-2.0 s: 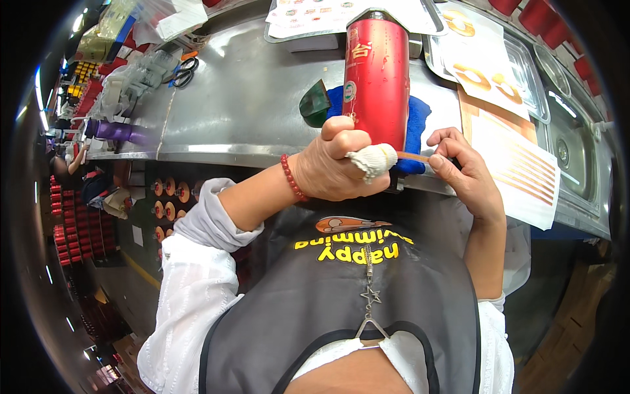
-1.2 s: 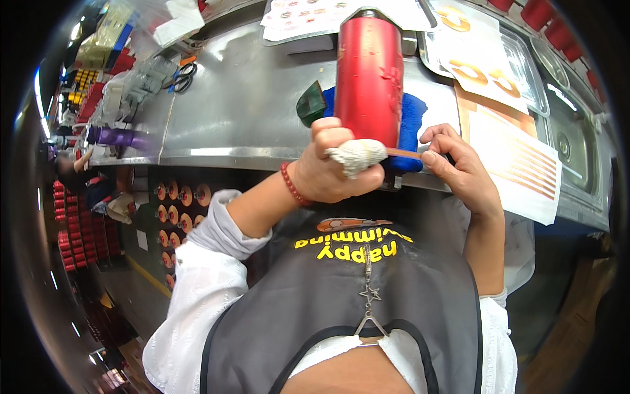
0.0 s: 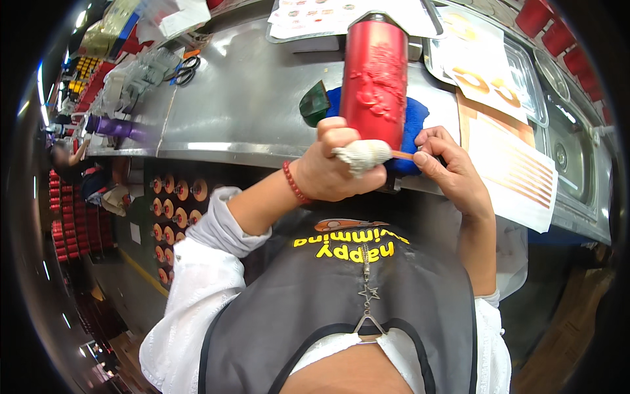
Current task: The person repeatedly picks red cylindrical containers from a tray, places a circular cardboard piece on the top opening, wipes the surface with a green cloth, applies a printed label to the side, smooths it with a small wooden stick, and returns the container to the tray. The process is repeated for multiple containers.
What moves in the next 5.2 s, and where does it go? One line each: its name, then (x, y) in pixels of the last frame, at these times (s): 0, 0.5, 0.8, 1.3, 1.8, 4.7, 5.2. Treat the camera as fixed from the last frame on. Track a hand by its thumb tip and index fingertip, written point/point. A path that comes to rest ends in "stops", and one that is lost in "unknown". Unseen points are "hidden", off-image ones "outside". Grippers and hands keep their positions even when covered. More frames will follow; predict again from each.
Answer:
red embossed bottle: (376, 84) (375, 81) (375, 69) (372, 88) (373, 89) (202, 249) (224, 308)
thin gold decal strip: (402, 156) (391, 154) (384, 152) (372, 150) (382, 154) (249, 239) hidden
left hand: (365, 165)/(375, 174) (389, 175)/(396, 169) (394, 161)/(413, 137) (351, 142)/(338, 96) (374, 144)/(343, 86) (130, 250)/(141, 242) (203, 312)/(205, 318)
right hand: (415, 158)/(424, 166) (412, 160)/(421, 164) (410, 159)/(419, 161) (407, 160)/(419, 157) (396, 162)/(407, 153) outside (341, 142)/(328, 118)

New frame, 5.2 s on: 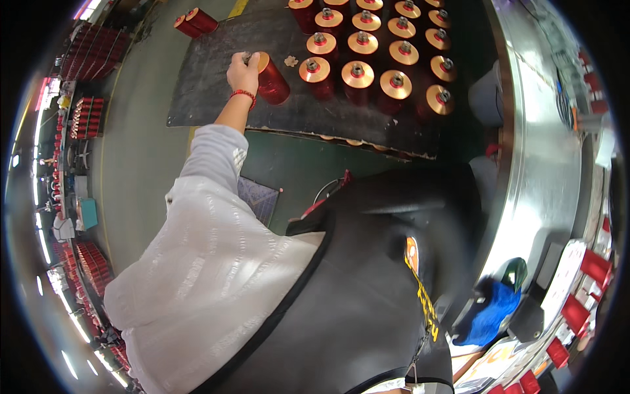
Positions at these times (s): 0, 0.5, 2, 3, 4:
red embossed bottle: (269, 80) (298, 26) hidden hidden hidden
red embossed bottle: hidden hidden (558, 253) (504, 239) (550, 328)
dark green scraper: (515, 273) (515, 273) (528, 270) (535, 250) hidden
left hand: (260, 52)/(249, 53) (299, 21)/(287, 21) (532, 278)/(569, 219) (465, 265)/(511, 254) (555, 334)/(564, 321)
right hand: (485, 295)/(501, 282) (508, 281)/(521, 270) (514, 297)/(515, 284) (494, 380)/(496, 383) unknown

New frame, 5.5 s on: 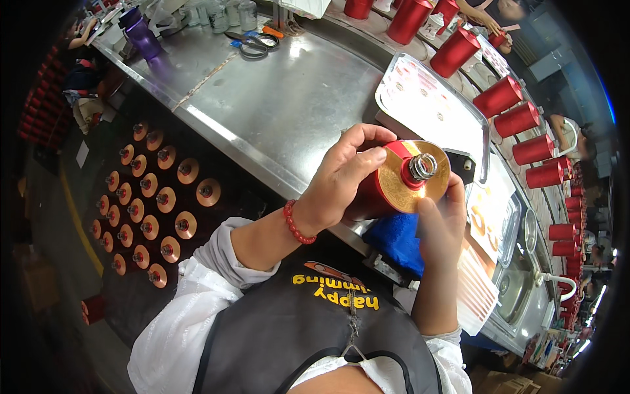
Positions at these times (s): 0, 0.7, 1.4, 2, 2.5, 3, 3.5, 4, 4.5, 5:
red embossed bottle: (394, 181) (399, 185) (385, 173) (384, 169) (380, 171) (382, 169) (384, 164) (387, 169) (380, 165) (382, 165)
gold ring-shaped decal: (412, 179) (411, 180) (401, 168) (396, 165) stops
left hand: (382, 158)/(393, 137) (386, 173)/(400, 147) (377, 152)/(385, 126) (373, 163)/(386, 130) (374, 143)/(386, 129) (380, 169)/(384, 131) (380, 223)/(382, 184) (380, 208)/(393, 187) (374, 211)/(385, 207) (381, 212)/(384, 202)
right hand: (424, 196)/(431, 169) (432, 193)/(431, 162) (412, 180)/(417, 153) (411, 173)/(413, 150) (408, 174)/(412, 155) (400, 179)/(414, 154) (403, 180)/(414, 156) (401, 180)/(415, 159) (413, 175)/(416, 163) (407, 176)/(411, 162)

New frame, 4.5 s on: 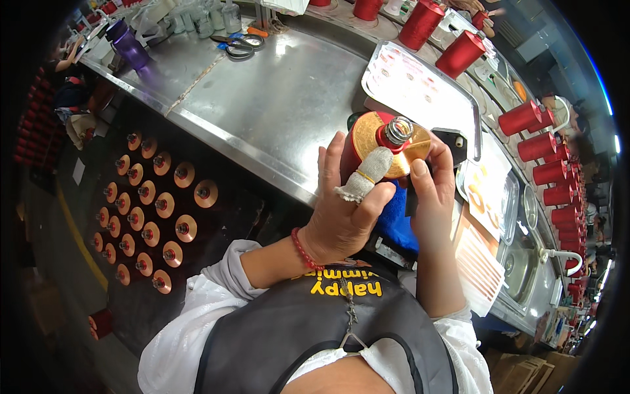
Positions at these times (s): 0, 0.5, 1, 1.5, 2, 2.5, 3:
left hand: (378, 195)/(389, 189) (386, 196)/(388, 184) (391, 203)/(396, 190) (384, 174)/(366, 139) (386, 167)/(368, 118) (379, 156)/(365, 103) (386, 162)/(370, 114)
right hand: (413, 156)/(415, 144) (408, 158)/(410, 145) (414, 149)/(413, 142) (409, 152)/(410, 143) (406, 156)/(410, 150) (409, 159)/(418, 161) (425, 141)/(419, 124)

